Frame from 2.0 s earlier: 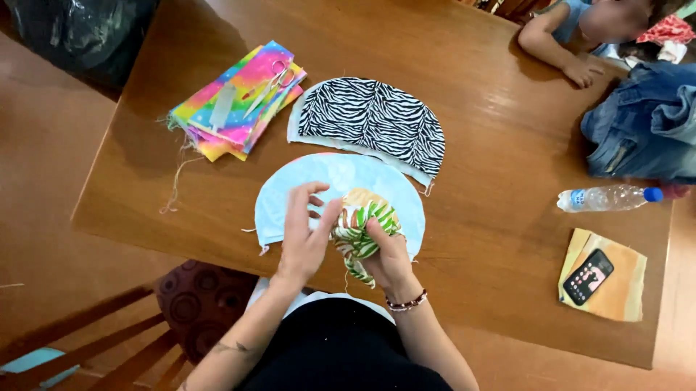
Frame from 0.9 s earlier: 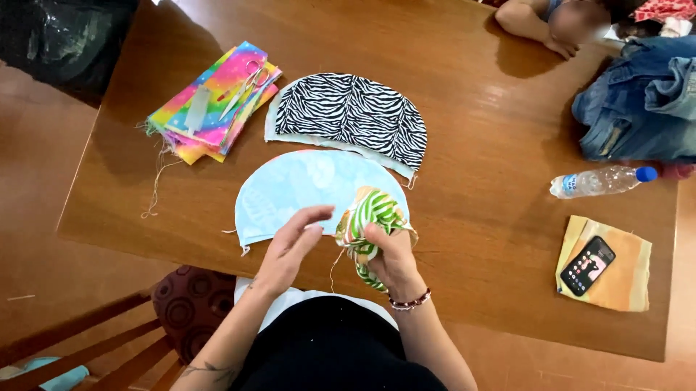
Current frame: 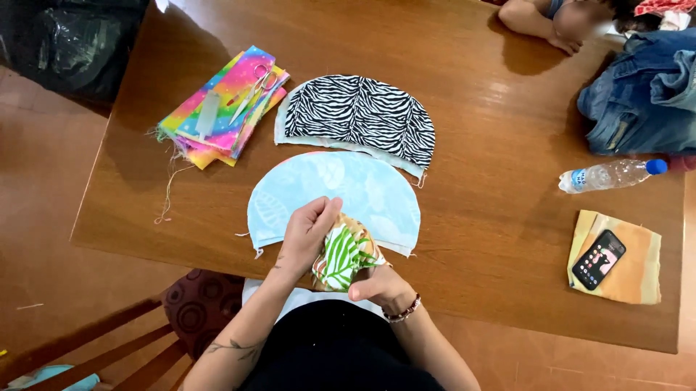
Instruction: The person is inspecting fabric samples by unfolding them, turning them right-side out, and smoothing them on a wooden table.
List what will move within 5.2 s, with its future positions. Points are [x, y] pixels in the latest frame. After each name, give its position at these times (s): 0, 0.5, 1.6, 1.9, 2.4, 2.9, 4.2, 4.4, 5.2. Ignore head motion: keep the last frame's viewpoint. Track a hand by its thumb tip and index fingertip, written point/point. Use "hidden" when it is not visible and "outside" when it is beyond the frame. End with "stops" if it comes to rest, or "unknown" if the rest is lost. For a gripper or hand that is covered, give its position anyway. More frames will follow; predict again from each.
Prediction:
green tropical leaf-print fabric piece: [346, 253] [347, 259] [386, 273] [379, 267] [361, 275] [362, 279] [361, 269] [367, 267] [375, 267]
left hand: [338, 200]/[330, 228] [340, 208]/[337, 237] [374, 187]/[371, 174] [357, 238]/[343, 259] [359, 233]/[355, 253] [369, 230]/[356, 253] [346, 256]/[354, 249] [351, 255]/[357, 254] [356, 248]/[356, 242]
right hand: [344, 290]/[325, 238] [330, 296]/[314, 261] [369, 274]/[371, 257] [362, 257]/[356, 246] [380, 270]/[351, 260] [364, 289]/[348, 267] [355, 266]/[348, 250] [360, 260]/[353, 249] [371, 265]/[360, 253]

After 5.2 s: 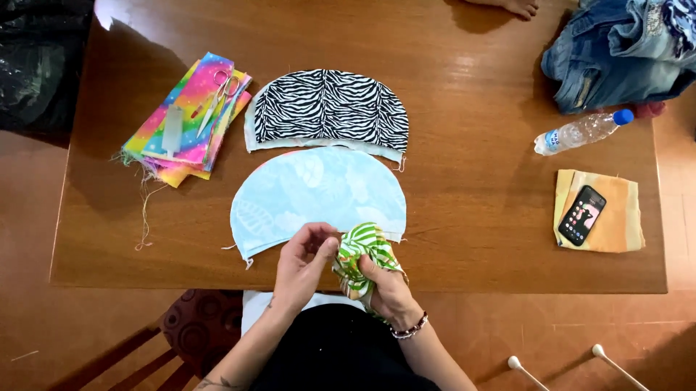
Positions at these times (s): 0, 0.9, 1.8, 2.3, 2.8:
green tropical leaf-print fabric piece: [362, 255] [319, 225] [308, 237] [317, 221] [329, 239]
left hand: [339, 239]/[339, 233] [302, 193]/[301, 194] [324, 245]/[300, 238] [271, 190]/[272, 186] [298, 214]/[282, 189]
right hand: [358, 254]/[346, 244] [343, 234]/[314, 235] [310, 242]/[317, 228] [356, 250]/[344, 213] [314, 214]/[321, 190]

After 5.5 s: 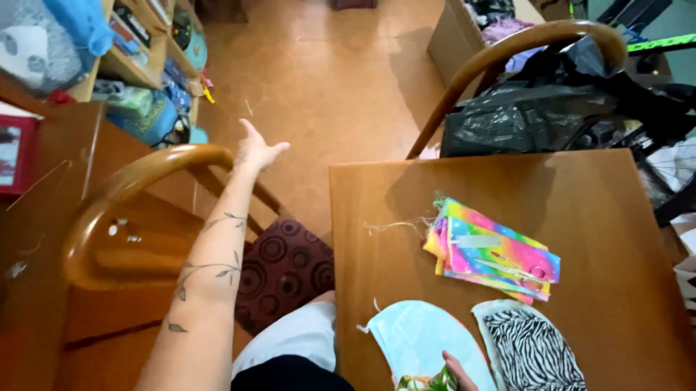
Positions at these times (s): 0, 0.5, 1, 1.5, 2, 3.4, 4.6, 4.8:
green tropical leaf-print fabric piece: hidden [432, 358] outside outside outside outside outside outside
left hand: [285, 145]/[239, 119] [354, 193]/[328, 155] outside outside outside outside outside outside

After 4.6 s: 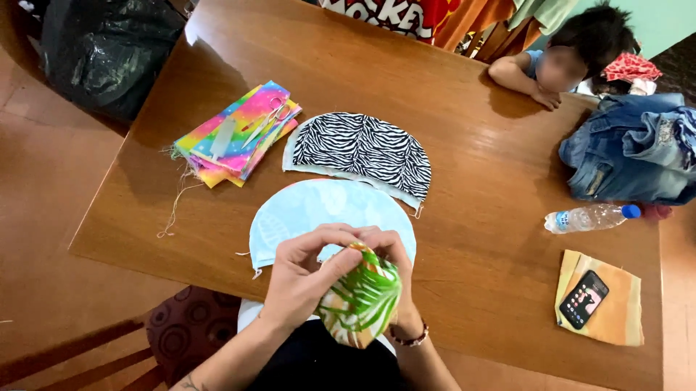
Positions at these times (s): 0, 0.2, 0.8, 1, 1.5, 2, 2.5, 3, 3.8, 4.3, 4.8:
green tropical leaf-print fabric piece: [359, 295] [347, 276] [328, 239] [335, 237] [360, 285] [358, 283] [377, 276] [389, 267] [365, 249] [345, 259] [335, 247]
left hand: [357, 252]/[361, 248] [331, 230]/[334, 234] [340, 247]/[350, 252] [343, 252]/[347, 255] [355, 255]/[360, 254] [365, 287]/[356, 261] [365, 268]/[352, 251] [349, 247]/[339, 213] [309, 256]/[298, 238] [291, 257]/[278, 268] [252, 227]/[262, 232]
right hand: [356, 286]/[367, 252] [371, 260]/[357, 249] [350, 259]/[350, 240] [350, 262]/[352, 239] [362, 260]/[367, 240] [377, 262]/[373, 259] [431, 254]/[416, 251] [462, 244]/[443, 241] [444, 256]/[437, 252] [396, 247]/[401, 250] [416, 242]/[411, 247]

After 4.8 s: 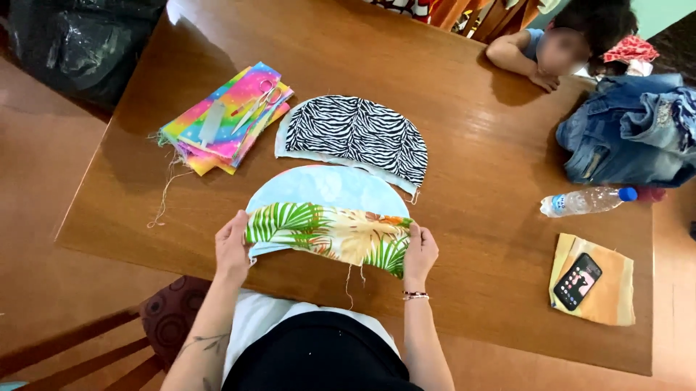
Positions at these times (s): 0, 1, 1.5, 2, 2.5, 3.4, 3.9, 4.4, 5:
green tropical leaf-print fabric piece: [329, 234] [333, 238] [331, 240] [330, 242] [337, 195] [337, 225] [337, 218] [337, 220] [338, 224]
left hand: [244, 215]/[255, 220] [321, 241]/[316, 243] [319, 245]/[306, 251] [313, 239]/[310, 240] [316, 215]/[320, 221] [289, 235]/[289, 237] [309, 236]/[301, 243] [285, 239]/[289, 253] [313, 266]/[321, 264]
right hand: [412, 226]/[406, 231] [343, 252]/[344, 239] [340, 250]/[346, 232] [344, 243]/[349, 241] [363, 226]/[389, 221] [348, 234]/[352, 236] [356, 239]/[363, 243] [358, 244]/[360, 246] [329, 258]/[327, 263]

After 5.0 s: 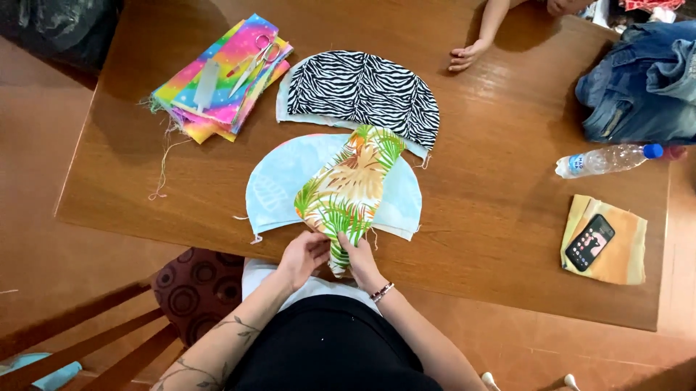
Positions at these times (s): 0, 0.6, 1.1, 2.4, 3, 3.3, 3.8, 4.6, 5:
green tropical leaf-print fabric piece: [348, 193] [349, 201] [352, 199] [336, 231] [341, 249] [338, 248] [346, 245] [346, 247] [354, 247]
left hand: [324, 237]/[332, 234] [336, 246]/[333, 246] [320, 248]/[324, 242] [282, 217]/[276, 206] [308, 234]/[307, 227] [307, 229]/[305, 229] [309, 225]/[297, 239] [310, 224]/[309, 227] [313, 229]/[315, 221]
right hand: [340, 229]/[338, 233] [326, 241]/[327, 244] [333, 238]/[339, 232] [370, 227]/[374, 215] [312, 229]/[315, 221] [317, 230]/[319, 229] [382, 180]/[386, 178] [357, 227]/[360, 189] [343, 230]/[339, 214]

